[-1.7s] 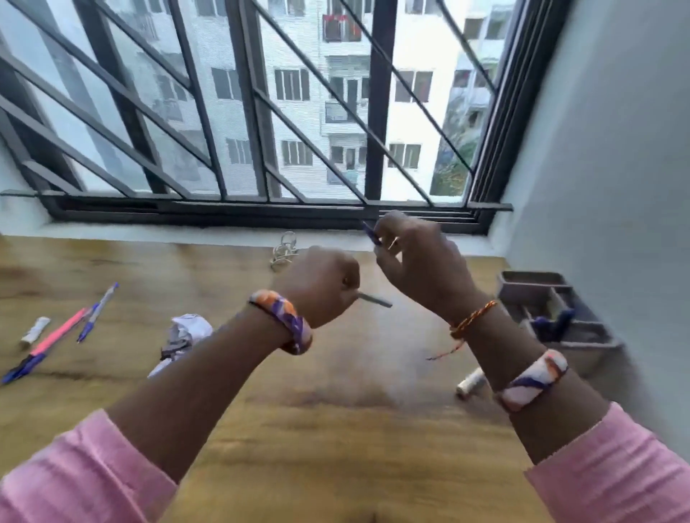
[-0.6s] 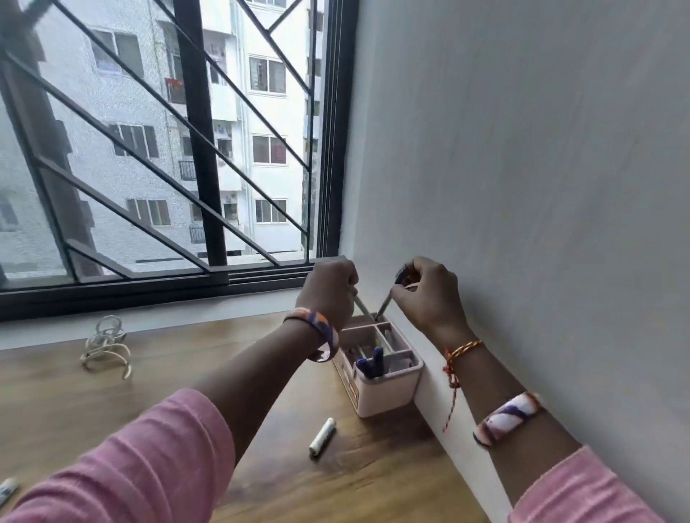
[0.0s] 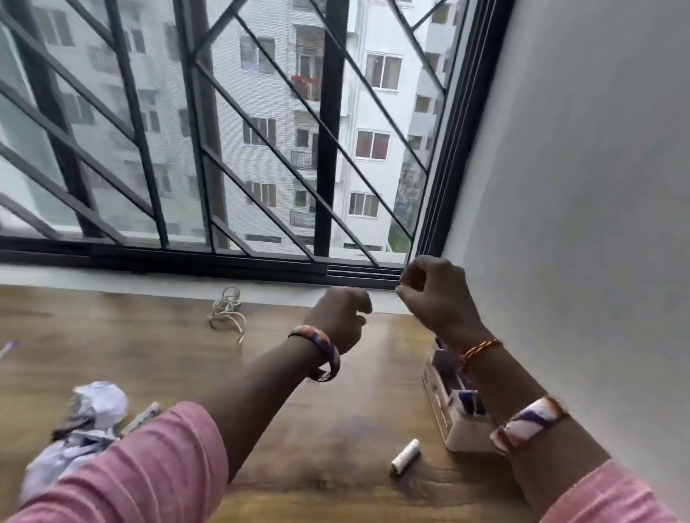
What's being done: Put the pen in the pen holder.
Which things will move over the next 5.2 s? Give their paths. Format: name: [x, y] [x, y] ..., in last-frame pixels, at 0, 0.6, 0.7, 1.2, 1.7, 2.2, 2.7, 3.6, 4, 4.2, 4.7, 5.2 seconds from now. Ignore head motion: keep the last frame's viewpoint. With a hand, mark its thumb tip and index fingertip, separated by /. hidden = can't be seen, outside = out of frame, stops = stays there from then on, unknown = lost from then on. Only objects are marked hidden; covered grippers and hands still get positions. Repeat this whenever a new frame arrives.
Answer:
pink pen: outside outside outside outside outside [267, 277] [467, 302] hidden hidden hidden hidden hidden
clear pen with blue cap: outside outside outside outside [64, 332] [281, 271] [491, 311] hidden hidden hidden hidden hidden
clear ballpoint pen with blue ends: [6, 349] [6, 349] [6, 349] [6, 349] [6, 349] [6, 349] hidden hidden [85, 353] [37, 362] outside outside
left hand: [358, 314]/[368, 308] outside outside outside outside [257, 242]/[258, 235] [467, 274]/[473, 267] [78, 313]/[84, 310] outside outside outside outside
right hand: [401, 288]/[399, 288] outside outside outside outside [307, 267]/[296, 259] [503, 295]/[492, 287] [174, 313]/[162, 312] [63, 376]/[97, 346] [48, 374]/[64, 367] outside outside

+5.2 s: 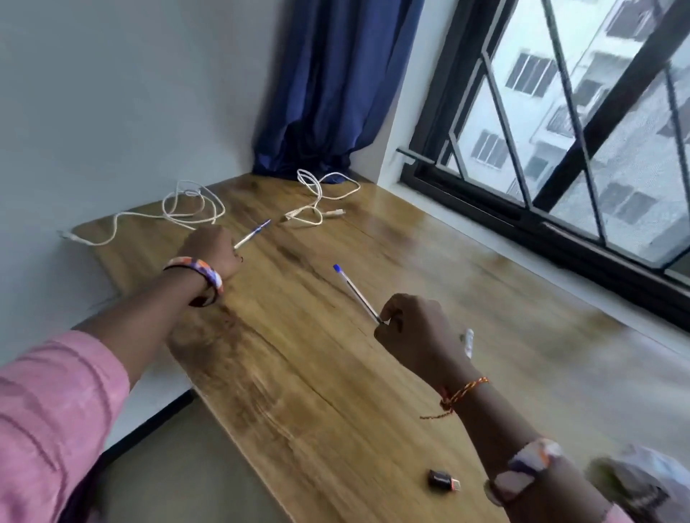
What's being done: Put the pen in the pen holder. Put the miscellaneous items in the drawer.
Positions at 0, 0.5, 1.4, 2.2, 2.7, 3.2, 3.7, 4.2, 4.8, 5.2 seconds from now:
clear ballpoint pen with blue ends: [360, 297] [402, 294] outside outside hidden hidden hidden hidden hidden hidden
white pen with blue cap: [248, 237] [315, 236] hidden hidden hidden hidden hidden hidden hidden hidden
white AA battery: [468, 343] [468, 343] [468, 343] [468, 343] [468, 343] [468, 343] [468, 343] [468, 343] [555, 442] outside
left hand: [235, 255]/[228, 257] [294, 225]/[302, 224] unknown
right hand: [384, 323]/[380, 320] [410, 327]/[409, 323] unknown

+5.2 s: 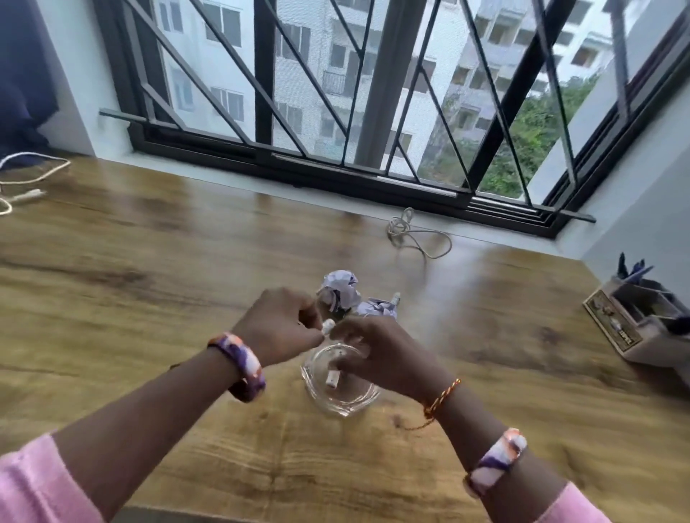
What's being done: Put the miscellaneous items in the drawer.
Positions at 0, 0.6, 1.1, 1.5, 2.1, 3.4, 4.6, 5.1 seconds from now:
white AA battery: [327, 326] [349, 370] [349, 370] [349, 370] [349, 370] hidden hidden hidden
white AA battery: [395, 300] [395, 300] [374, 296] [357, 293] hidden hidden hidden hidden
crumpled paper ball: [375, 310] [408, 320] [414, 316] stops
left hand: [316, 333]/[319, 335] [347, 356]/[338, 348] [325, 402]/[304, 349] [286, 433]/[277, 410] [278, 424]/[275, 412] outside outside outside
right hand: [333, 362]/[330, 338] [404, 281]/[399, 274] [376, 289]/[357, 276] [369, 285]/[367, 285] [367, 363]/[363, 356] outside outside outside

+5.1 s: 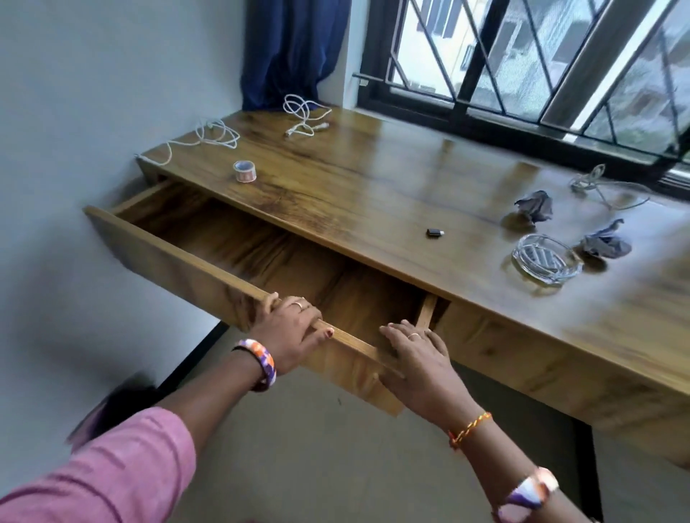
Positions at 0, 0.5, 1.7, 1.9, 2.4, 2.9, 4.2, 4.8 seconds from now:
white AA battery: [542, 258] [542, 258] [542, 258] [542, 258] [542, 258] [542, 258] [542, 258] [398, 369]
white AA battery: [552, 258] [552, 258] [552, 258] [552, 258] [552, 258] [552, 258] [552, 258] [412, 364]
white AA battery: hidden hidden hidden hidden hidden hidden [538, 267] [413, 354]
round glass ashtray: [546, 259] [546, 259] [546, 259] [546, 259] [546, 259] [546, 259] [533, 266] [425, 363]
wooden desk drawer: [259, 275] [235, 315] [141, 442] [137, 429] [141, 420] [199, 392] stops
left hand: [333, 326]/[323, 316] [300, 399]/[283, 371] outside outside outside [398, 453]/[371, 406] [508, 270]/[491, 260] [398, 381]/[391, 382]
right hand: [378, 363]/[378, 319] [351, 439]/[338, 422] outside outside outside [408, 469]/[394, 456] [552, 264]/[542, 268] [441, 341]/[421, 333]

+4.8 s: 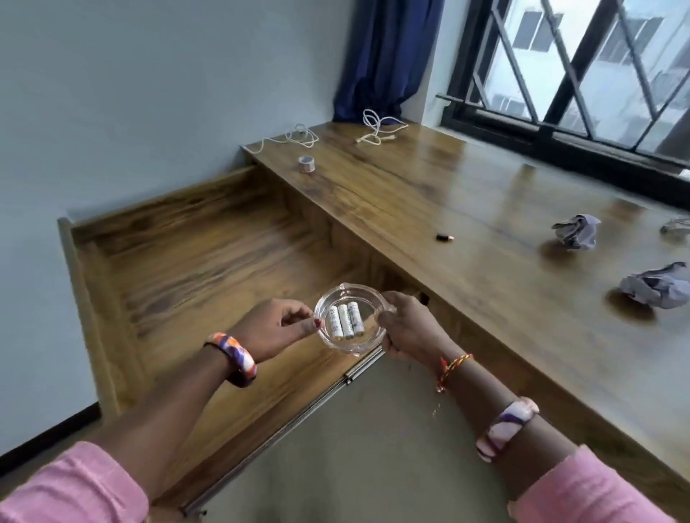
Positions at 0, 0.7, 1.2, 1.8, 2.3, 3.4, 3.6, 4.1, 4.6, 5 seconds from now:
round glass ashtray: [350, 318] [215, 398] [215, 416] [219, 418] [214, 431] stops
small black USB adapter: [444, 237] [444, 237] [444, 237] [444, 237] [444, 237] [443, 229] [427, 208] [413, 199] [411, 214] [351, 285]
small roll of tape: [306, 164] [306, 164] [306, 164] [306, 164] [306, 164] [306, 164] [306, 164] [307, 162] [345, 200] [301, 305]
left hand: [320, 322]/[319, 324] [165, 386]/[162, 386] [161, 383]/[162, 392] [163, 392]/[161, 398] [268, 353]/[245, 363] [440, 228]/[445, 225] [428, 218]/[429, 214] [319, 176]/[302, 162] [351, 203]/[337, 207] [311, 311]/[299, 293]
right hand: [382, 313]/[369, 303] [237, 375]/[227, 365] [230, 391]/[226, 373] [244, 398]/[230, 370] [275, 333]/[271, 319] [482, 245]/[473, 224] [435, 218]/[426, 201] [413, 201]/[407, 199] [416, 217]/[405, 209] [354, 286]/[351, 282]

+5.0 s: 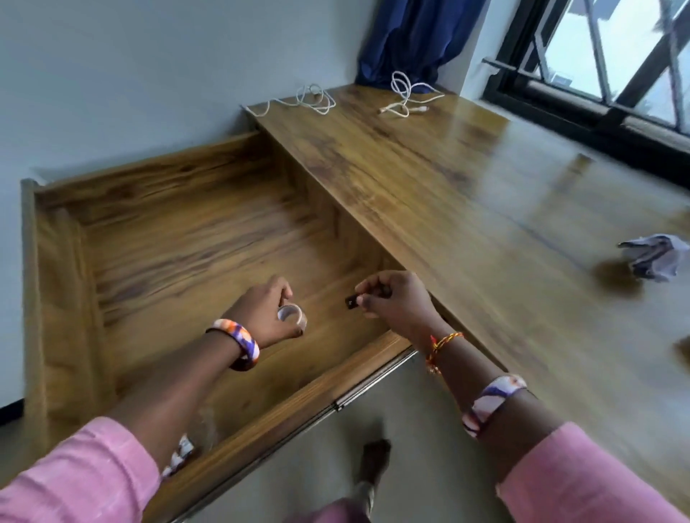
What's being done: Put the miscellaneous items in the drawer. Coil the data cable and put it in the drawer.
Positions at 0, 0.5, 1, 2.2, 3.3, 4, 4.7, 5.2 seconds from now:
small black USB adapter: [355, 301] [273, 397] [266, 413] hidden hidden hidden hidden hidden
small roll of tape: [291, 317] [234, 408] [229, 431] hidden hidden hidden hidden hidden
left hand: [303, 325]/[291, 301] [245, 407]/[235, 393] [247, 393]/[245, 380] outside outside unknown
right hand: [358, 300]/[355, 296] [271, 384]/[274, 375] [283, 368]/[278, 381] outside outside unknown

